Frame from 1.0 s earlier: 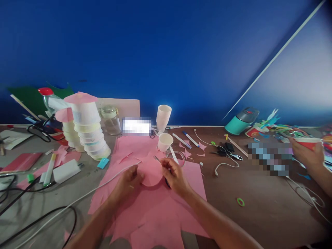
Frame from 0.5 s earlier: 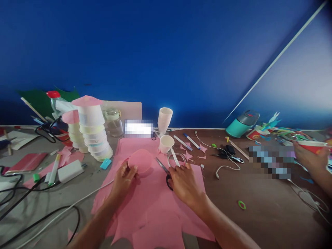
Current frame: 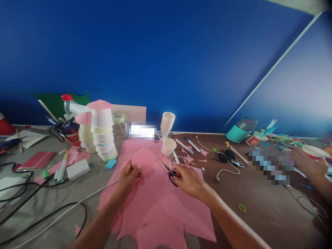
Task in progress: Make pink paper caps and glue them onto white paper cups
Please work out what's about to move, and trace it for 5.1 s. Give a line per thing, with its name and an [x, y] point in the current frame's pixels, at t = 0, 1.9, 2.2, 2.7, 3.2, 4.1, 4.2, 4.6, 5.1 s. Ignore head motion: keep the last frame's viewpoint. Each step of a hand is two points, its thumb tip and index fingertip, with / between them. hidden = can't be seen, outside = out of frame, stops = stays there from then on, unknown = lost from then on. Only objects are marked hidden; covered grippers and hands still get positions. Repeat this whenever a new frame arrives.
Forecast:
pink paper circle: [143, 161] [155, 170] [153, 169] [140, 160] stops
black-handled scissors: [170, 172] hidden [166, 170] [162, 179] [157, 187] [156, 185] stops
left hand: [143, 164]/[139, 169] [158, 177]/[153, 183] [151, 170]/[148, 176] [138, 162]/[134, 170] stops

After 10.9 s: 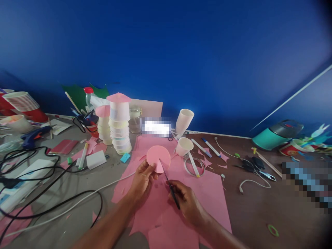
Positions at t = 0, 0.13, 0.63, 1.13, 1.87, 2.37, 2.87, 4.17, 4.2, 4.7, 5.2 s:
pink paper circle: [158, 158] [158, 158] [154, 155] [154, 156] [152, 154] [154, 156] [155, 156] [169, 170] [170, 170] [168, 175] [157, 163]
black-handled scissors: [169, 183] [169, 184] [169, 185] [173, 177] [171, 173] [171, 184] stops
large pink paper offcut: [174, 237] [174, 237] [174, 237] [174, 237] [174, 237] [175, 242] outside hidden hidden hidden hidden
left hand: [157, 163]/[156, 164] [157, 163]/[155, 166] [154, 160]/[151, 161] [152, 160]/[150, 162] [151, 159]/[148, 160] [152, 160]/[149, 162] [153, 161]/[150, 164] [168, 170]/[164, 170] [168, 171]/[164, 170] [175, 180]/[173, 181] [165, 168]/[164, 176]
right hand: [166, 192]/[164, 185] [166, 192]/[164, 185] [168, 195]/[164, 186] [176, 184]/[173, 173] [175, 183]/[169, 170] [183, 229]/[172, 214] [172, 230]/[167, 223] [177, 169]/[174, 163] [177, 170]/[174, 164] [175, 173]/[174, 170] [199, 156]/[195, 155]

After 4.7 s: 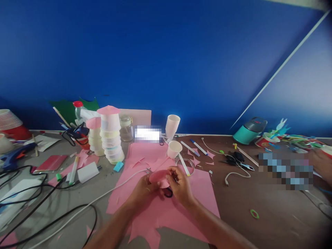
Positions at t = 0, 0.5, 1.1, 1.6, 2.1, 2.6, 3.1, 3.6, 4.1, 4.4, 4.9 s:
pink paper circle: [160, 178] [150, 167] [154, 170] [154, 172] [152, 178] [157, 186] [155, 183] [157, 184] [155, 186] [157, 191] [159, 191]
black-handled scissors: [167, 189] [167, 189] [167, 189] [167, 189] [167, 189] [167, 189] [167, 189] [167, 189] [164, 179] [161, 172] [162, 171]
white and blue glue stick: hidden hidden hidden [192, 142] [173, 170] [165, 181] [172, 169] [167, 172] [167, 173] [168, 167] [177, 169]
left hand: [166, 181]/[166, 183] [157, 171]/[157, 179] [158, 175]/[154, 171] [159, 176]/[156, 174] [152, 172]/[150, 168] [164, 187]/[165, 183] [152, 175]/[155, 172] [151, 186]/[156, 184] [153, 192]/[156, 189] [159, 199]/[160, 195] [158, 195]/[163, 191]
right hand: [167, 175]/[166, 173] [187, 157]/[184, 156] [181, 150]/[179, 148] [197, 138]/[195, 141] [182, 157]/[180, 168] [171, 168]/[172, 179] [173, 172]/[167, 164] [169, 184]/[162, 170] [173, 184]/[161, 173] [174, 175]/[163, 166] [175, 174]/[171, 162]

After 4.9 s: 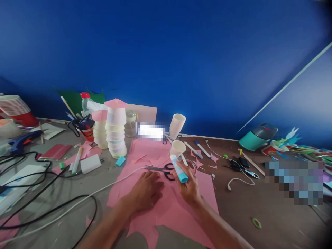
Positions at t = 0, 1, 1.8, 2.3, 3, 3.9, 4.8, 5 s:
white and blue glue stick: [179, 169] [174, 178] [168, 180] [166, 179] [166, 193] [172, 178] [178, 171] [178, 170]
left hand: [158, 193]/[163, 190] [151, 186]/[160, 182] [160, 186]/[163, 178] [159, 185]/[162, 177] [163, 183]/[167, 193] [159, 177]/[160, 178] [159, 203]/[162, 189] [158, 192]/[160, 194]
right hand: [176, 173]/[174, 161] [172, 172]/[166, 189] [175, 179]/[167, 174] [174, 171]/[171, 176] [175, 172]/[168, 183] [175, 174]/[172, 176] [178, 167]/[176, 172] [179, 166]/[179, 172]

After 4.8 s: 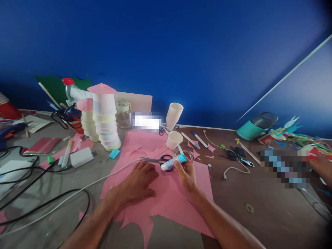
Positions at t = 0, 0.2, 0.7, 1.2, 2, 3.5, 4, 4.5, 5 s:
pink paper circle: [154, 183] [153, 182] [150, 172] [153, 177] hidden [154, 180] stops
white and blue glue stick: [173, 163] [174, 162] [181, 156] [181, 156] [176, 159] [168, 171] [169, 169] [168, 173] [167, 173]
left hand: [155, 194]/[158, 180] [153, 183]/[155, 185] [146, 158]/[143, 163] [148, 177]/[161, 174] unknown
right hand: [174, 159]/[172, 163] [175, 158]/[175, 164] [184, 153]/[183, 158] [184, 154]/[182, 154] [179, 158]/[177, 158] [166, 166]/[165, 179] [166, 166]/[166, 174] [165, 170]/[165, 178] [164, 174]/[163, 177]

